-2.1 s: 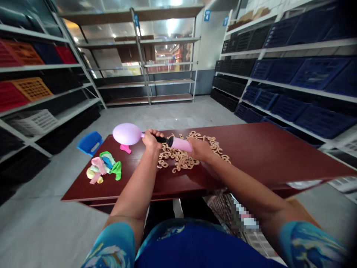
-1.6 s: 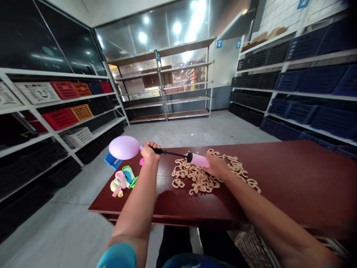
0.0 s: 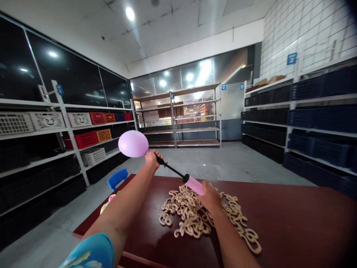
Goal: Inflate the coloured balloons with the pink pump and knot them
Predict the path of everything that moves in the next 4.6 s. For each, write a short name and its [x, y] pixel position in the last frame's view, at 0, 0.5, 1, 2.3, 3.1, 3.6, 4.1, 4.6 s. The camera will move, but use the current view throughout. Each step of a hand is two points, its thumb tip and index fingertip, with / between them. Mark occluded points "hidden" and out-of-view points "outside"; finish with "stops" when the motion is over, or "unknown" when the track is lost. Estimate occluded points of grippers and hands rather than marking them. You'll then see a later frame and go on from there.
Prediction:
lilac balloon: [133, 144] [158, 143] [139, 137] [140, 167] [136, 169] [118, 163] [135, 164] [126, 152]
pink hand pump: [192, 183] [191, 180] [192, 182] [185, 190] [180, 192] [181, 183] [182, 184] [186, 183]
left hand: [157, 153]/[155, 152] [176, 156]/[174, 157] [160, 147]/[158, 147] [164, 171]/[162, 173] [160, 172]/[158, 174] [145, 162]/[143, 164] [160, 166]/[159, 168] [152, 159]/[150, 160]
right hand: [202, 193]/[201, 186] [198, 190]/[198, 185] [200, 191]/[200, 186] [194, 198]/[194, 190] [191, 199]/[191, 190] [194, 191]/[193, 185] [193, 191]/[192, 184] [196, 189]/[195, 184]

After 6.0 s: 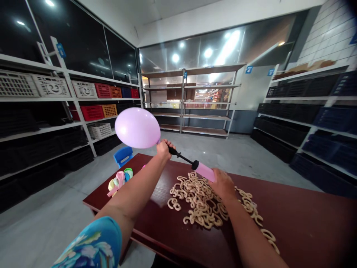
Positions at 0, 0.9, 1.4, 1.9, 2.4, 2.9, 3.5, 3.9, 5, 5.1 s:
lilac balloon: [137, 128] [135, 142] [144, 156] [147, 160] [175, 145] [201, 157] [226, 155] [181, 135] [172, 150] [179, 150]
pink hand pump: [203, 170] [202, 173] [199, 173] [218, 186] [236, 202] [231, 201] stops
beige curled band: hidden hidden hidden hidden hidden hidden hidden [192, 178] [181, 172] [181, 171]
left hand: [167, 141]/[166, 142] [166, 147]/[165, 149] [176, 157]/[174, 159] [179, 164]/[176, 164] [185, 175]/[184, 176] [204, 199]/[204, 193] [196, 178]/[197, 185] [170, 159]/[170, 161] [174, 162]/[176, 164] [176, 163]/[177, 165]
right hand: [212, 178]/[212, 171] [212, 180]/[211, 172] [204, 182]/[208, 172] [194, 183]/[193, 173] [205, 179]/[207, 175] [197, 185]/[193, 188] [199, 177]/[199, 183] [194, 181]/[191, 178] [182, 169]/[184, 171] [182, 168]/[184, 169]

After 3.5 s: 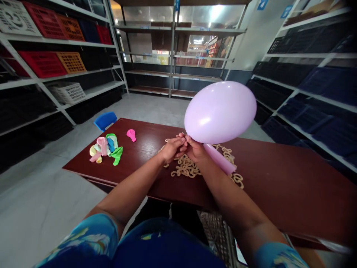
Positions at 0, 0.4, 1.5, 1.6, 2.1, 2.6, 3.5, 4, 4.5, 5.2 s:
lilac balloon: [220, 112] [169, 91] [159, 112] [166, 111] [165, 117] [184, 117] [175, 105] [208, 125] [168, 118] [174, 119]
beige curled band: hidden [180, 140] [169, 135] [169, 134] [172, 134] [164, 126] [168, 131] [168, 132] [170, 135] [175, 136]
left hand: [185, 138]/[185, 145] [156, 121]/[156, 124] [162, 125]/[163, 127] [164, 126]/[165, 128] [167, 128]/[169, 130] [170, 131]/[169, 135] stops
right hand: [188, 137]/[187, 143] [182, 142]/[179, 139] [170, 132]/[172, 134] [170, 130]/[172, 131] [169, 128]/[171, 129] [157, 110]/[158, 110] [173, 135]/[171, 130] unknown

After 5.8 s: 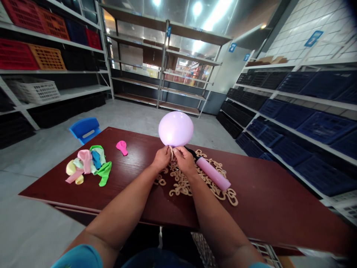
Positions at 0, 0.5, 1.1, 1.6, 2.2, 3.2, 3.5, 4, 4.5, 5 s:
lilac balloon: [176, 129] [175, 133] [174, 133] [166, 139] [183, 121] [169, 137] hidden hidden hidden hidden
pale pink balloon: [85, 159] [85, 159] [85, 159] [85, 159] [85, 159] [85, 159] [84, 159] [127, 144] [131, 152] [130, 151]
bunch of uninflated coloured balloons: [89, 165] [89, 165] [89, 165] [89, 165] [89, 165] [89, 165] [90, 165] [120, 156] [120, 155] [117, 155]
beige curled band: [172, 153] [173, 152] [176, 153] [183, 155] [182, 143] hidden hidden hidden hidden hidden
left hand: [171, 147]/[172, 152] [172, 149]/[172, 153] [175, 150]/[174, 156] [184, 159]/[178, 165] [179, 142]/[178, 146] [111, 160]/[108, 161] [94, 165]/[81, 161] [127, 146]/[126, 147] [125, 141]/[123, 143] [129, 146]/[128, 149]
right hand: [176, 150]/[174, 152] [174, 151]/[174, 152] [182, 148]/[182, 149] [188, 147]/[188, 148] [183, 149]/[182, 144] [181, 151]/[181, 145] stops

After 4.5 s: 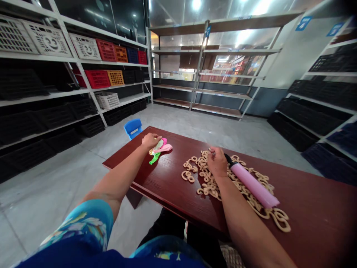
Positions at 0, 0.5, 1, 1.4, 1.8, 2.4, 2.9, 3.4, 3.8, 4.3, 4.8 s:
pink hand pump: [248, 180] [248, 180] [248, 180] [248, 180] [248, 180] [233, 168] [220, 170] [213, 164] [208, 160] [202, 155] [210, 151]
pale pink balloon: [166, 148] [165, 147] [200, 145] [204, 152] [198, 150] [183, 145] [182, 144] [180, 147] [177, 146] [168, 147] [167, 124]
left hand: [162, 138]/[160, 139] [165, 142]/[164, 144] [197, 144]/[202, 144] [194, 146]/[204, 151] [199, 146]/[202, 146] [190, 143]/[189, 141] [190, 143]/[187, 140] [193, 142]/[188, 141] [183, 137]/[185, 141] [170, 134]/[176, 143] [182, 124]/[181, 121]
right hand: [211, 153]/[210, 148] [211, 153]/[210, 148] [202, 154]/[204, 149] [207, 152]/[205, 152] [206, 154]/[204, 151] [235, 179]/[242, 171] [225, 181]/[229, 170] [219, 175]/[222, 166] [213, 171]/[215, 159] [211, 164]/[215, 159] [217, 162]/[220, 156]

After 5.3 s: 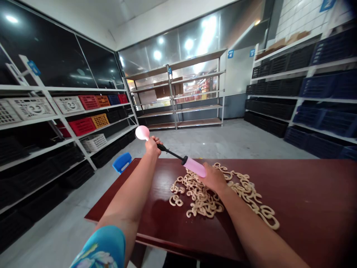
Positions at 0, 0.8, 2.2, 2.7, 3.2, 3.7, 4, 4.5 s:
pale pink balloon: [142, 132] [137, 120] [143, 134] [140, 136] [133, 130] [151, 139] [132, 134] [144, 140]
left hand: [156, 137]/[154, 138] [151, 129]/[148, 130] [162, 140]/[159, 142] [160, 142]/[157, 144] [154, 138]/[151, 140] [168, 147]/[165, 149] [155, 140]/[153, 142] [165, 146]/[163, 148]

